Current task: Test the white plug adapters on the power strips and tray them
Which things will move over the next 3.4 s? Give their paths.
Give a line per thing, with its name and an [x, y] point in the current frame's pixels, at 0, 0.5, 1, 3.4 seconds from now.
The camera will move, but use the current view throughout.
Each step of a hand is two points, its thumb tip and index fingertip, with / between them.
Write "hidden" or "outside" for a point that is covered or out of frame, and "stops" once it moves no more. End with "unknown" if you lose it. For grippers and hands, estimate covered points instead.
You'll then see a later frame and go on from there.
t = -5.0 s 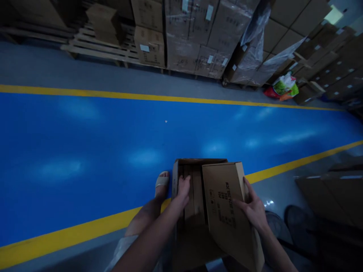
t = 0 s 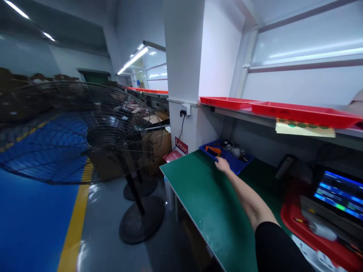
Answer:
orange and blue tape dispenser: [214, 152] [205, 156] [195, 160] hidden

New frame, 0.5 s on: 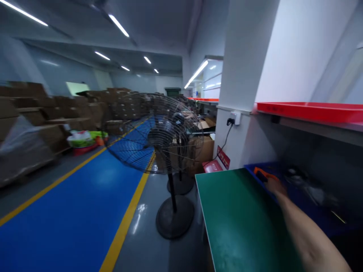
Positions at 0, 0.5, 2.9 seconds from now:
orange and blue tape dispenser: [253, 184] [236, 186] outside

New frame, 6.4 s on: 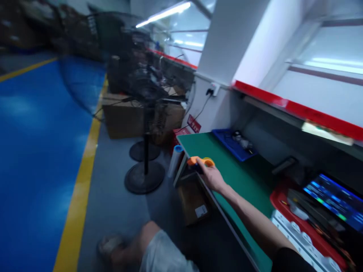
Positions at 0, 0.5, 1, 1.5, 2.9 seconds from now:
orange and blue tape dispenser: [201, 163] [242, 148] [260, 147] hidden hidden
yellow sheet of green stickers: [327, 134] [327, 134] [327, 134] [321, 135] [311, 130]
right hand: [202, 176]/[197, 160] [241, 153]/[240, 145] [262, 147]/[259, 146] [340, 130]/[334, 133] [324, 130]/[320, 130]

